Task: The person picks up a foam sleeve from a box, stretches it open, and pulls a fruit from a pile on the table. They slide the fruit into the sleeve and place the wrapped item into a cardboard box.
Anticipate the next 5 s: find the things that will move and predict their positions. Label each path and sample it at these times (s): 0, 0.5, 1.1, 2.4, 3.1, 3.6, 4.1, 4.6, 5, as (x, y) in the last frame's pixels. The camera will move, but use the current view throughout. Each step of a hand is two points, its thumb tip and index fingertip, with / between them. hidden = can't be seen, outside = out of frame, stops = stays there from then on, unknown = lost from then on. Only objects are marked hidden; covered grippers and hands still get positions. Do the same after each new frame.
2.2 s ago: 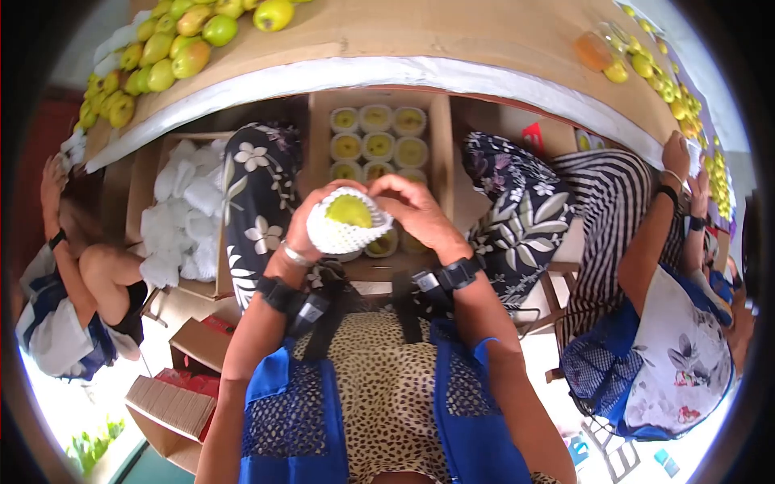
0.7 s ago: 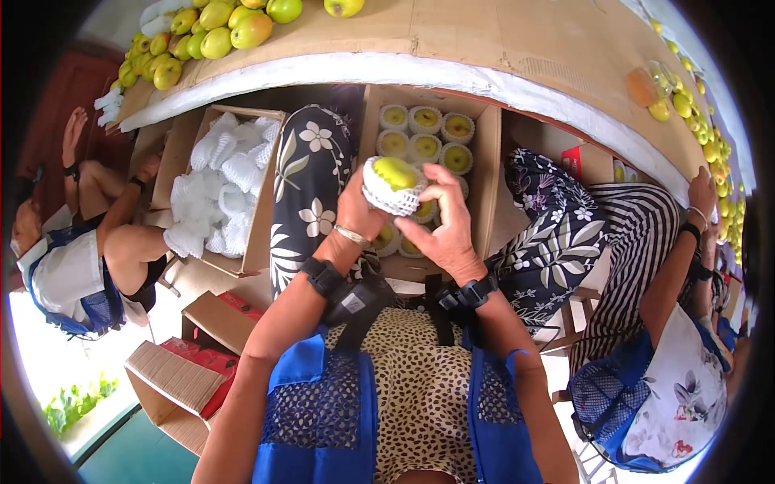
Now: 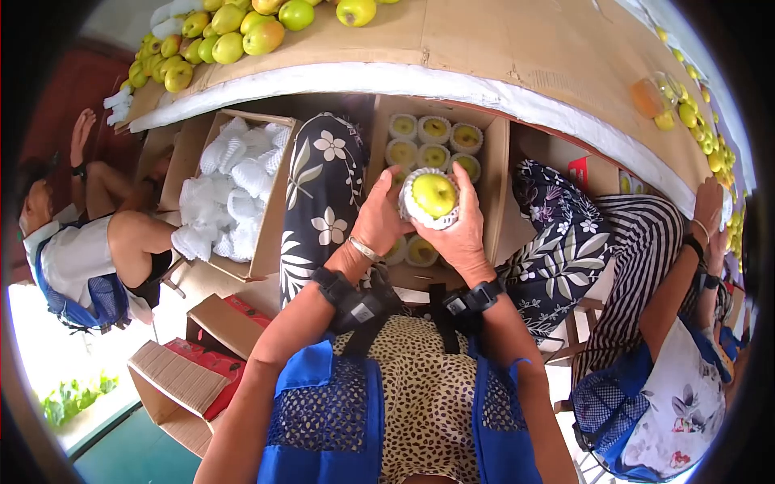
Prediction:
yellow-green apple in white foam sleeve: (432, 197) (412, 203) (450, 216) (460, 227) stops
white foam net sleeve: hidden hidden hidden hidden hidden (229, 244) (224, 234) (197, 212) (296, 199)
left hand: (386, 172)/(410, 171) (411, 192)/(408, 178) (387, 174)/(384, 159) (391, 179)/(397, 173) (236, 182)/(238, 165) (254, 251)/(239, 236) (218, 242)/(215, 240) (191, 223)/(190, 214) (280, 198)/(276, 192)
right hand: (416, 217)/(456, 166) (411, 241)/(438, 166) (437, 230)/(449, 201) (463, 254)/(457, 234) (461, 255)/(450, 235) (453, 227)/(453, 208) (479, 194)/(474, 172) (492, 184)/(487, 171) (406, 220)/(398, 195)

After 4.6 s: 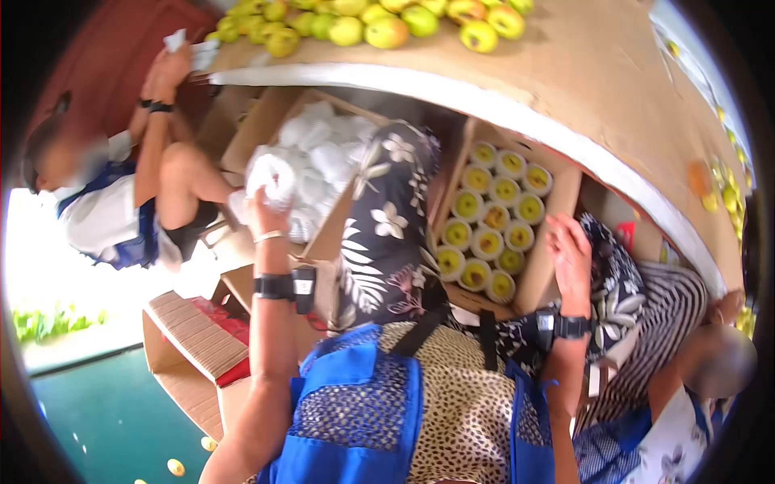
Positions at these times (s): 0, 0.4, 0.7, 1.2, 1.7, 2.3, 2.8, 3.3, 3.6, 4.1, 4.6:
white foam net sleeve: (271, 178) (405, 193) (466, 231) (476, 241) (472, 239) (480, 247) (465, 233) (468, 212) (467, 225) (473, 224) (493, 225)
left hand: (262, 186)/(263, 178) (388, 187)/(385, 181) (461, 229)/(453, 216) (471, 254)/(477, 220) (450, 236)/(459, 208) (469, 255)/(468, 241) (446, 214)/(443, 216) (439, 211)/(435, 192) (441, 210)/(445, 201) (437, 211)/(438, 201) (480, 255)/(461, 190)
right hand: (560, 227)/(557, 215) (494, 239)/(489, 216) (479, 241)/(477, 225) (485, 239)/(491, 225) (489, 240)/(499, 232) (487, 245)/(496, 224) (495, 241)/(504, 234) (486, 243)/(494, 235) (483, 237)/(484, 235) (492, 233)/(494, 231) (515, 224)/(516, 218)

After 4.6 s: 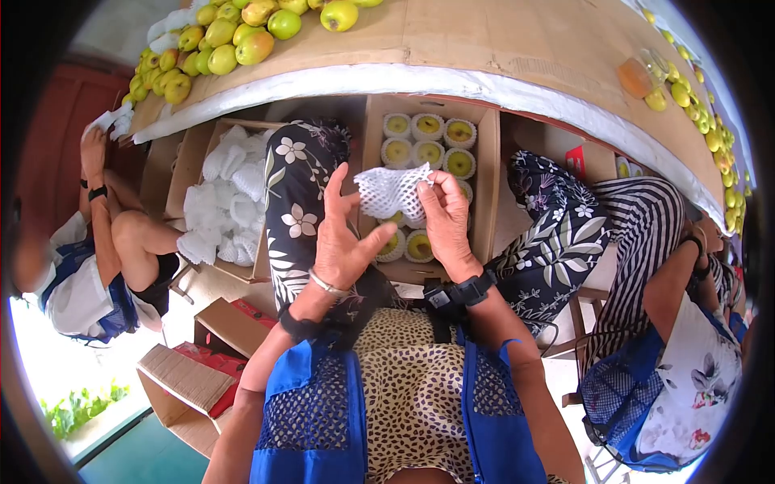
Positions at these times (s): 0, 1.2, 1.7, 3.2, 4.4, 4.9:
white foam net sleeve: (392, 192) (384, 205) (372, 230) (303, 179) (364, 191) (387, 199)
yellow apple with red blush: (367, 1) (367, 1) (367, 1) outside (474, 126) (457, 162)
left hand: (388, 227)/(345, 170) (396, 246)/(399, 210) (381, 221)/(403, 217) (277, 195)/(285, 143) (374, 215)/(369, 185) (379, 235)/(368, 200)
right hand: (421, 184)/(422, 178) (386, 243)/(373, 228) (379, 272)/(371, 269) outside (516, 129)/(456, 115) (469, 177)/(451, 155)

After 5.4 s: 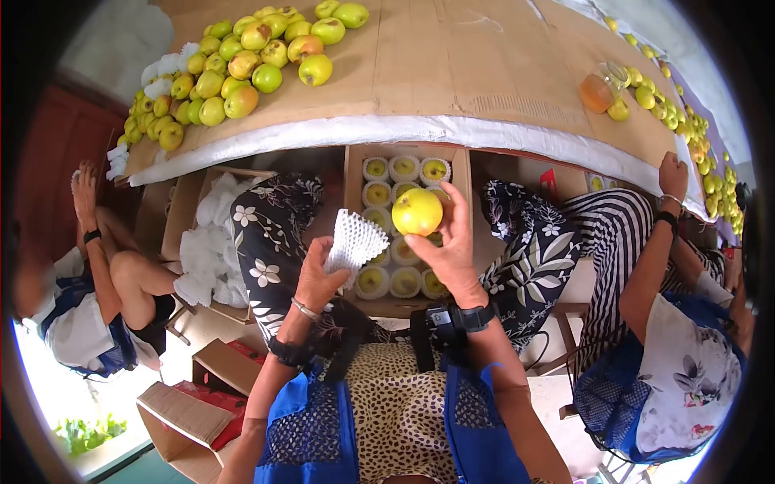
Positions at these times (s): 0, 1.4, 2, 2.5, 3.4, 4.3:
white foam net sleeve: (355, 243) (342, 287) (319, 317) (333, 263) (365, 219) (385, 227)
yellow apple with red blush: (417, 213) (374, 283) (341, 352) (367, 275) (384, 257) (407, 244)
left hand: (348, 272)/(337, 244) outside/(556, 479) outside/(533, 452) (350, 340)/(359, 332) (350, 246)/(352, 240) (373, 263)/(368, 253)
right hand: (410, 237)/(440, 186) (366, 277)/(356, 279) (339, 378)/(325, 336) (356, 298)/(362, 258) (375, 271)/(378, 239) (381, 260)/(414, 219)

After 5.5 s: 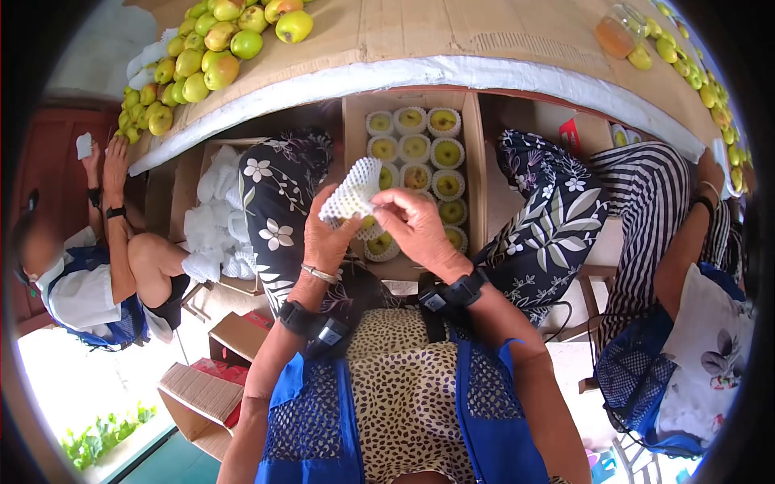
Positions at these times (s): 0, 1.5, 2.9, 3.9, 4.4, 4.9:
white foam net sleeve: (352, 194) (398, 184) (361, 214) (374, 222) (363, 218) (363, 216)
yellow apple with red blush: (348, 208) (398, 186) (359, 209) (369, 219) (362, 218) (361, 217)
left hand: (358, 219)/(338, 187) (390, 236)/(391, 221) (331, 194)/(356, 183) (339, 195)/(365, 186) (329, 193)/(348, 185) (327, 184)/(353, 185)
right hand: (377, 214)/(375, 204) (396, 191)/(406, 166) (360, 241)/(370, 188) (380, 239)/(383, 201) (379, 235)/(382, 210) (372, 233)/(376, 199)

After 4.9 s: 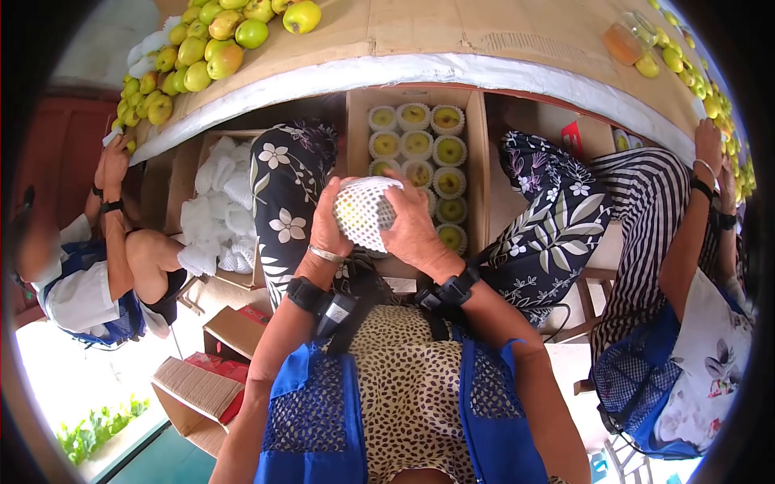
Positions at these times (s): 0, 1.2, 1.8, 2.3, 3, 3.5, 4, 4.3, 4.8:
white foam net sleeve: (367, 212) (378, 212) (371, 217) (360, 203) (345, 198) (377, 193) (370, 198) (371, 200) (376, 202)
yellow apple with red blush: (364, 213) (379, 215) (371, 214) (359, 198) (345, 195) (380, 193) (369, 203) (372, 203) (377, 206)
left hand: (331, 178)/(357, 180) (361, 192)/(373, 193) (348, 189)/(372, 173) (328, 183)/(354, 176) (309, 187)/(340, 168) (332, 177)/(362, 172) (374, 207)/(358, 175) (376, 210)/(366, 174) (375, 210)/(375, 179)
right hand: (376, 230)/(380, 195) (371, 227)/(386, 180) (396, 196)/(392, 190) (386, 219)/(386, 198) (385, 214)/(395, 193) (368, 218)/(398, 156) (382, 194)/(385, 166) (397, 181)/(381, 171) (402, 178)/(382, 175)

